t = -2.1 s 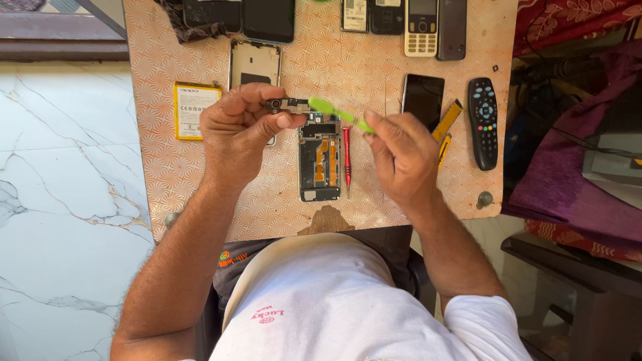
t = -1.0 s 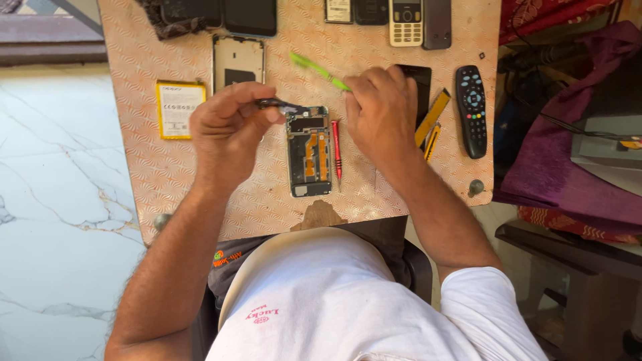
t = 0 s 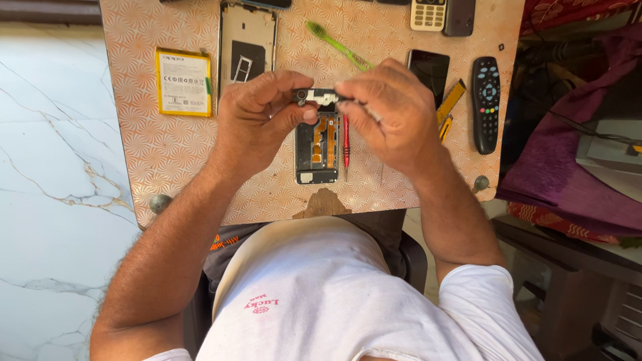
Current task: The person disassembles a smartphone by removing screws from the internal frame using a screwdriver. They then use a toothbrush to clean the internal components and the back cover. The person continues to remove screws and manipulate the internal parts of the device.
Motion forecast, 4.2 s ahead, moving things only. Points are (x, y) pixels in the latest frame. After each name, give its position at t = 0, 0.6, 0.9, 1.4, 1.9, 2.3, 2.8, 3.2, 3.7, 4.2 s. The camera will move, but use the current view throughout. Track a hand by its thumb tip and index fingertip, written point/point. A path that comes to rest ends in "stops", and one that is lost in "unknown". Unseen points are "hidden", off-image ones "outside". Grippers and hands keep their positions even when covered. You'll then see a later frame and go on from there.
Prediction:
black motherboard cover plate: (321, 97) (316, 93) (315, 93) (313, 94) (315, 97) (317, 110) (317, 114) (321, 114) (325, 115) (317, 111)
left hand: (315, 111)/(312, 83) (259, 71)/(252, 59) (308, 169)/(301, 145) (298, 187)/(305, 174) (308, 171)/(290, 127) (300, 120)/(308, 106) (297, 114)/(302, 111) (303, 114)/(306, 108) (313, 118)/(311, 112) (316, 121)/(318, 100)
right hand: (335, 105)/(341, 91) (334, 96)/(334, 84) (332, 97)/(330, 86) (321, 98)/(323, 87) (327, 103)/(326, 85) (334, 121)/(338, 88) (337, 129)/(343, 91) (344, 121)/(348, 96) (341, 125)/(342, 100) (336, 118)/(333, 109)

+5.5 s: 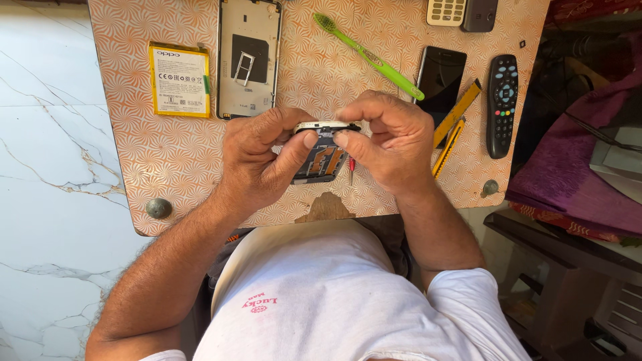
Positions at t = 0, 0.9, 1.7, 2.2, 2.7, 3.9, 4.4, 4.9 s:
black motherboard cover plate: (326, 132) (298, 117) (315, 119) (315, 114) (322, 121) (330, 115) stops
opened smartphone chassis: (322, 155) (294, 154) (311, 163) (319, 160) (318, 160) (322, 156) stops
red precision screwdriver: (351, 164) (351, 133) (372, 120) (349, 110) (365, 93) (299, 61) (291, 65) (296, 61)
left hand: (315, 134)/(314, 129) (285, 116)/(280, 115) (308, 120)/(304, 121) (317, 168)/(308, 121) (322, 175)/(303, 126) unknown
right hand: (340, 139)/(346, 118) (344, 143)/(355, 110) (338, 125)/(335, 129) (331, 116)/(341, 121) (349, 107)/(352, 103) (302, 64)/(317, 25) (293, 73)/(308, 38) (300, 66)/(321, 31)

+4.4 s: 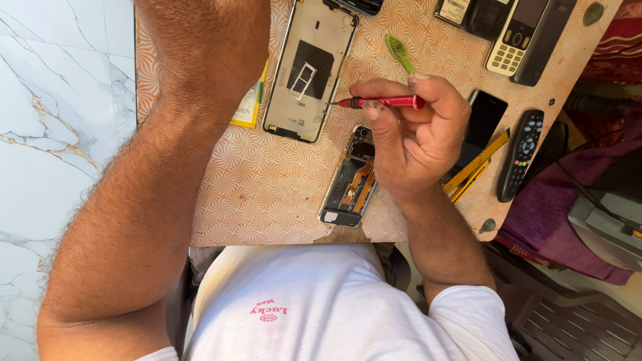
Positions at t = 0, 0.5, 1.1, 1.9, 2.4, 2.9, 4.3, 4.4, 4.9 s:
red precision screwdriver: (381, 102) (390, 101) (431, 107) (471, 135) (472, 128) (456, 139) (438, 134) (432, 138) (414, 144)
right hand: (374, 107)/(412, 83) (388, 104)/(430, 80) (431, 106)/(488, 82) (479, 145)/(544, 125) (477, 133)/(546, 121) (462, 144)/(518, 131) (440, 137)/(487, 125) (433, 140)/(479, 128) (411, 150)/(457, 135)

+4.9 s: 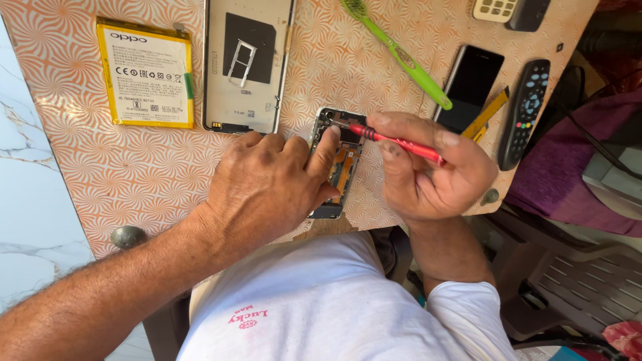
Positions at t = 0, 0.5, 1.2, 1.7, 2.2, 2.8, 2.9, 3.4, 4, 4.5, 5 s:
red precision screwdriver: (393, 142) (386, 135) (382, 131) (372, 131) (359, 135) (353, 143) (358, 144) (360, 141) (353, 141) (358, 137) (359, 139)
right hand: (392, 148)/(444, 130) (390, 148)/(443, 123) (384, 141)/(436, 117) (369, 132)/(400, 110) (360, 148)/(390, 114) (359, 151)/(375, 131) (362, 151)/(376, 127) (365, 146)/(377, 126) (357, 152)/(373, 127) (359, 139)/(378, 117) (363, 131)/(373, 114)

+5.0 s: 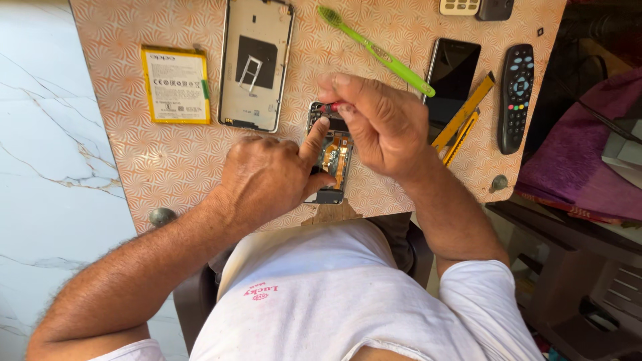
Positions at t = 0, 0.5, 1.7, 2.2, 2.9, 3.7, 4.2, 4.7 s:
red precision screwdriver: (333, 107) (328, 109) (345, 108) (352, 86) (311, 92) (358, 79) (351, 86) (352, 89)
left hand: (330, 185)/(320, 120) (329, 186)/(318, 120) (331, 184)/(320, 118) (331, 186)/(320, 118) (334, 202)/(319, 138) (291, 129)/(272, 111) (289, 124)/(278, 123) (294, 126)/(278, 123)
right hand: (338, 104)/(337, 82) (332, 108)/(335, 83) (326, 106)/(329, 81) (340, 92)/(359, 47) (300, 96)/(308, 52) (347, 80)/(390, 22) (344, 84)/(385, 21) (348, 86)/(387, 26)

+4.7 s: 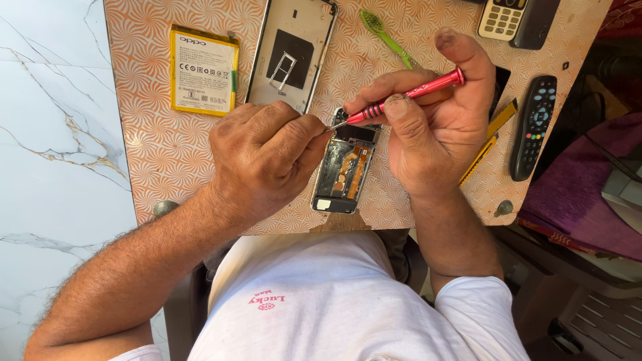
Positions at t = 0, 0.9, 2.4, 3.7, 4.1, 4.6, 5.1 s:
red precision screwdriver: (398, 100) (399, 116) (442, 123) (423, 122) (419, 123) (402, 118) (395, 122)
left hand: (329, 130)/(317, 126) (328, 126)/(316, 128) (352, 177)/(344, 120) (351, 186)/(349, 119) stops
right hand: (398, 97)/(444, 40) (385, 121)/(439, 74) (435, 124)/(495, 99) (414, 128)/(466, 102) (409, 128)/(452, 96) (402, 123)/(420, 104) (400, 127)/(418, 106)

